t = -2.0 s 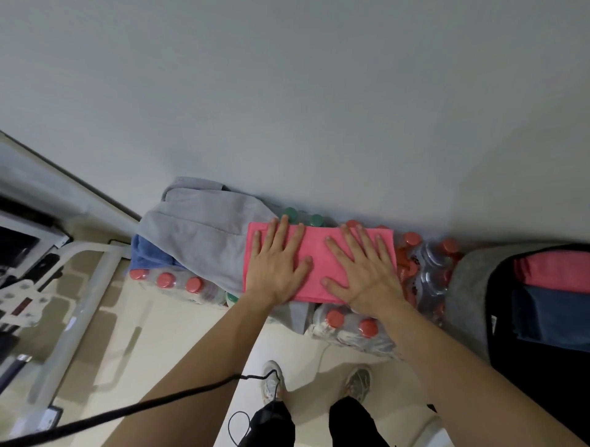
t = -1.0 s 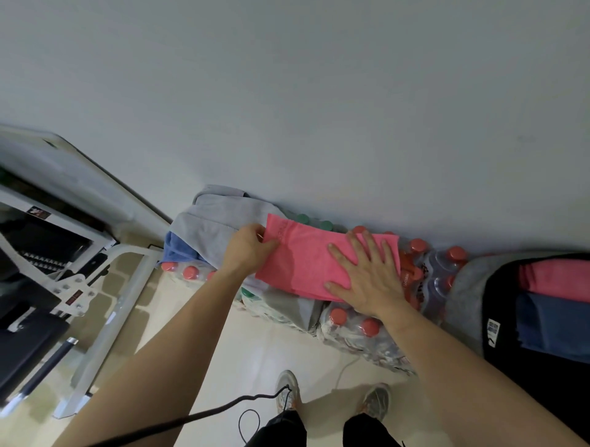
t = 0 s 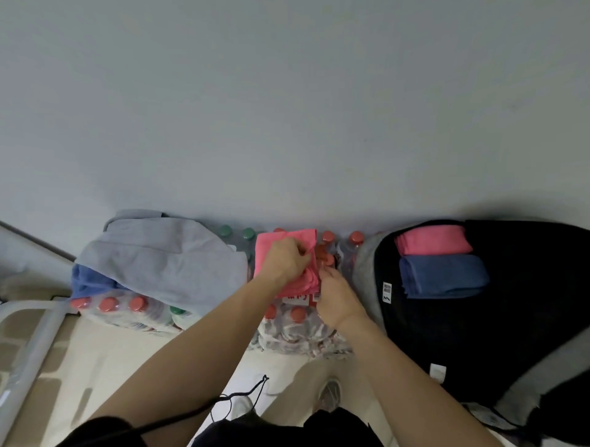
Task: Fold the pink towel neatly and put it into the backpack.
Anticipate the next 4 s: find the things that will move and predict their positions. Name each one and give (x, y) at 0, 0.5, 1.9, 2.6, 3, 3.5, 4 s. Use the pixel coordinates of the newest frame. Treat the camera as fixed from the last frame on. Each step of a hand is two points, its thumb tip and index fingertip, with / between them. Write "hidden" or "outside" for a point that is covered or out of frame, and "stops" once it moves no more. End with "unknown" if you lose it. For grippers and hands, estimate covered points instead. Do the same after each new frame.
pink towel: (287, 261) (283, 262) (295, 273) (293, 281) (298, 282) (298, 280) (298, 288)
left hand: (308, 251)/(308, 261) (272, 274)/(284, 267) (279, 247)/(270, 245) (270, 298)/(268, 286) (288, 267)/(277, 269) (290, 269)/(284, 254) (291, 283)/(279, 276)
right hand: (321, 294)/(315, 267) (295, 264)/(299, 236) (318, 261)/(318, 255) (307, 277)/(325, 282) (309, 280)/(313, 272) (305, 268)/(304, 252) (305, 283)/(307, 264)

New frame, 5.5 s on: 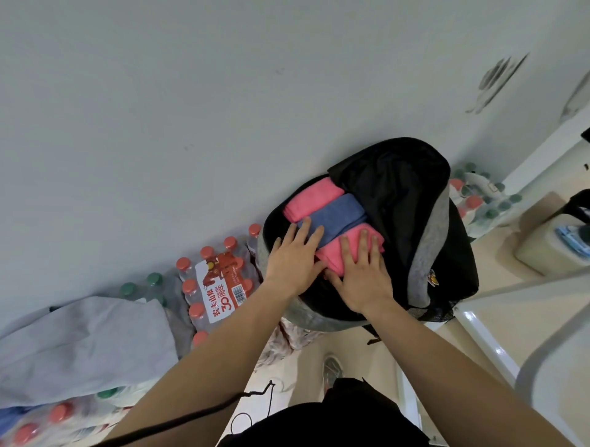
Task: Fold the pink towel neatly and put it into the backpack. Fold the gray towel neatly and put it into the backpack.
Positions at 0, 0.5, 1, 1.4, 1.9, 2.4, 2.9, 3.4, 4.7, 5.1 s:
gray towel: (88, 348) (88, 348) (88, 348) (88, 348) (88, 348) (88, 348) (88, 347) (93, 347) (133, 288) (148, 280)
left hand: (325, 259)/(318, 226) (323, 262)/(320, 230) (333, 243)/(319, 214) (331, 243)/(319, 215) (253, 239)/(246, 212) (70, 364)/(60, 339) (50, 387)/(50, 370) (38, 367)/(42, 368) (75, 254)/(85, 257) (85, 297)/(90, 301)
right hand: (327, 269)/(348, 235) (329, 263)/(354, 232) (332, 232)/(332, 205) (330, 229)/(330, 204) (267, 235)/(269, 206) (97, 339)/(96, 307) (108, 340)/(101, 324) (99, 328)/(110, 326) (89, 263)/(89, 263) (120, 230)/(121, 231)

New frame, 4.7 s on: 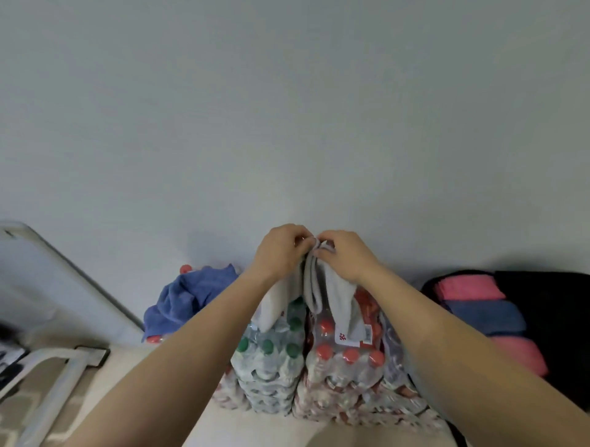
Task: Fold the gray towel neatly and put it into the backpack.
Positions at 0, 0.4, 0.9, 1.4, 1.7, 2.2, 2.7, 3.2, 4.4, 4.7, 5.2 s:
gray towel: (313, 281) (320, 280) (327, 276) (323, 281) (328, 279) (335, 283) (335, 283) (338, 279) (348, 271) (360, 243) (340, 263)
left hand: (312, 240)/(313, 244) (288, 270)/(289, 274) (283, 273)/(284, 268) (278, 267)/(274, 263) (320, 298)/(327, 294) (335, 302)/(337, 301) (336, 297)/(337, 298) (338, 289)/(338, 289) (351, 232)/(352, 236) (328, 217)/(325, 222) (257, 258)/(259, 256)
right hand: (314, 250)/(313, 249) (339, 237)/(339, 239) (350, 225)/(350, 229) (351, 263)/(354, 260) (343, 303)/(335, 277) (344, 305)/(341, 276) (348, 301)/(344, 279) (346, 300)/(346, 301) (362, 227)/(356, 229) (381, 171)/(375, 170) (399, 207)/(394, 211)

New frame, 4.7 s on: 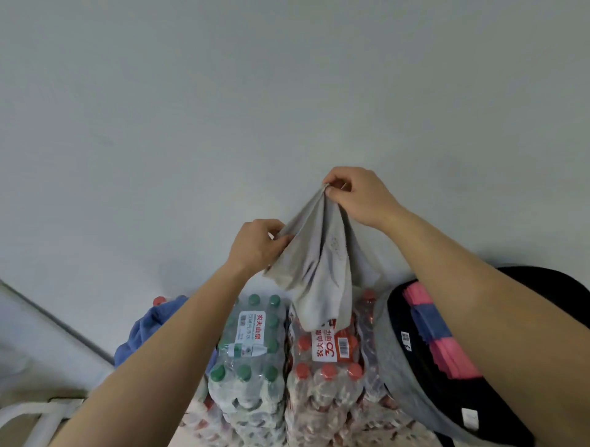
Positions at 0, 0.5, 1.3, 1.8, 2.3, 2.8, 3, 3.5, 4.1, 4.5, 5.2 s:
gray towel: (320, 258) (306, 280) (296, 266) (286, 267) (279, 315) (283, 323) (283, 324) (283, 329) (280, 329) (278, 330) (276, 319)
left hand: (288, 236)/(285, 242) (224, 283)/(225, 280) (217, 230)/(218, 233) (212, 226)/(214, 232) (216, 261)/(217, 265) (220, 301)/(226, 310) (229, 340)/(234, 336) (239, 342)/(236, 343) (242, 323)/(244, 308) (234, 323)/(219, 326) (256, 293)/(253, 295)
right hand: (329, 190)/(323, 190) (354, 221)/(349, 225) (364, 204)/(361, 215) (363, 217)/(359, 221) (335, 252)/(335, 259) (334, 281)/(331, 298) (335, 329)/(332, 318) (323, 327)/(323, 323) (289, 333)/(289, 303) (285, 338)/(281, 312) (278, 339)/(277, 307)

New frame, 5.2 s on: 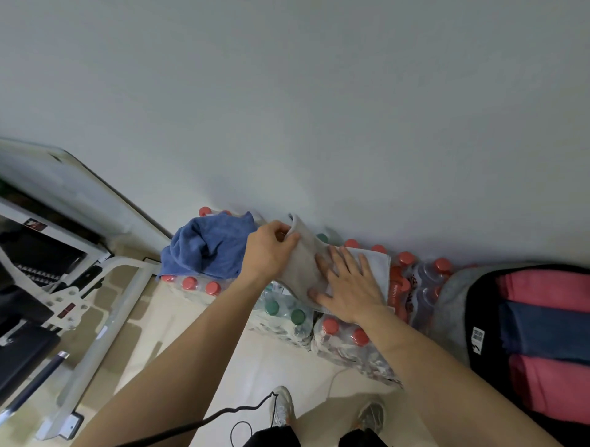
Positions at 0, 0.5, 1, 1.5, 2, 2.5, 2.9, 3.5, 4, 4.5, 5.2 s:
gray towel: (313, 267) (357, 282) (356, 282) (355, 282) (360, 299) (362, 291) (365, 293) (360, 290) (361, 291) (361, 293) (359, 298)
left hand: (295, 233)/(291, 235) (372, 272)/(370, 267) (343, 281)/(361, 279) (328, 269)/(324, 257) (334, 287)/(338, 277) (341, 260)/(341, 247) (362, 284)/(357, 255) (346, 324)/(342, 297) (346, 324)/(341, 298) (335, 316)/(332, 307) (362, 278)/(365, 254)
right hand: (311, 288)/(320, 251) (382, 308)/(388, 279) (371, 281)/(375, 259) (371, 267)/(376, 250) (371, 276)/(365, 267) (388, 284)/(386, 264) (372, 288)/(385, 257) (381, 330)/(379, 307) (377, 323)/(377, 316) (365, 339)/(369, 332) (363, 297)/(381, 268)

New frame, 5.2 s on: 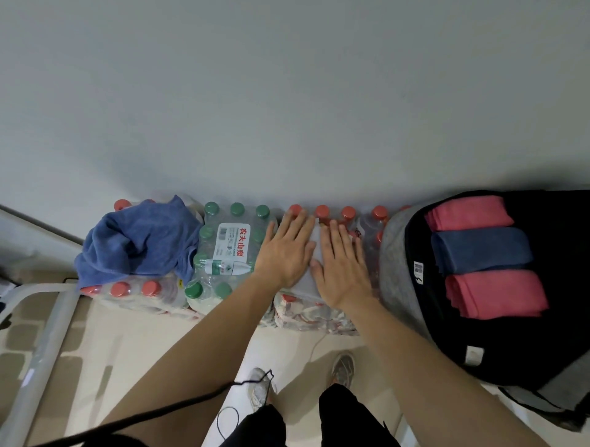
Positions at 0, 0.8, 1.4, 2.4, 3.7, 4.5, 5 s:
gray towel: (312, 261) (310, 242) (311, 254) (317, 263) (444, 311) (509, 347) (513, 344)
left hand: (311, 241)/(310, 217) (285, 225)/(283, 215) (283, 272)/(278, 258) (313, 242)/(313, 229) (430, 310)/(417, 276) (490, 349)/(471, 323) (469, 330)/(458, 308)
right hand: (314, 259)/(327, 227) (331, 222)/(331, 216) (333, 265)/(336, 262) (319, 244)/(320, 227) (458, 313)/(495, 294) (514, 357)/(516, 339) (470, 342)/(495, 316)

